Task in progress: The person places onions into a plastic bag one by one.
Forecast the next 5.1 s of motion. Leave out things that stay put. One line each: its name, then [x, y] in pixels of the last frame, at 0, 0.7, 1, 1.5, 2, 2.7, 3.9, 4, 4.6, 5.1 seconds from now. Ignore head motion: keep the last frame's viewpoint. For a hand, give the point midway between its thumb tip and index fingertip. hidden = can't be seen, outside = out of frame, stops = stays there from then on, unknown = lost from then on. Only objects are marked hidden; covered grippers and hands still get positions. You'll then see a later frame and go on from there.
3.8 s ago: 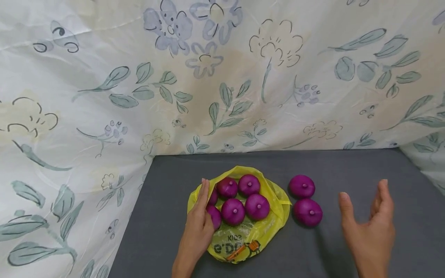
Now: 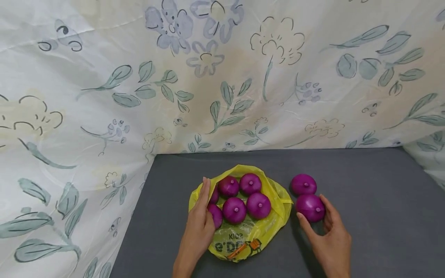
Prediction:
purple onion: [310, 208] [301, 202] [290, 201] [266, 204] [239, 215] [228, 227] [226, 238] stops
right hand: [312, 204] [303, 200] [291, 200] [267, 203] [240, 215] [225, 229] [225, 238] [227, 234] [277, 190] [329, 171]

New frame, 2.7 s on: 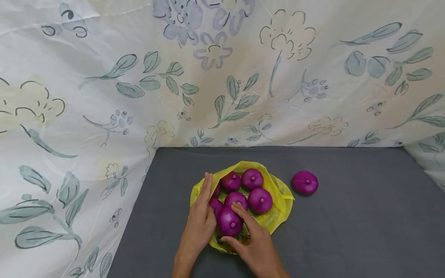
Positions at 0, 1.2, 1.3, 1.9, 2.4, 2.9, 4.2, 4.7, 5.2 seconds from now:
purple onion: [230, 221] [228, 232] stops
right hand: [228, 223] [227, 231] [229, 228] [280, 186] [333, 168] [356, 167] [323, 176] [310, 174] [307, 175]

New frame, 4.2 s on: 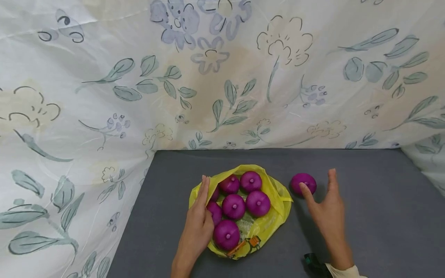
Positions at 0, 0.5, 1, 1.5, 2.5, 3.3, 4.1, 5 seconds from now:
purple onion: [303, 185] [303, 185] [303, 185] [300, 186] [300, 187] [295, 185] [272, 194] [251, 212]
right hand: [320, 178] [307, 176] [305, 177] [302, 181] [302, 183] [296, 181] [270, 192] [249, 213]

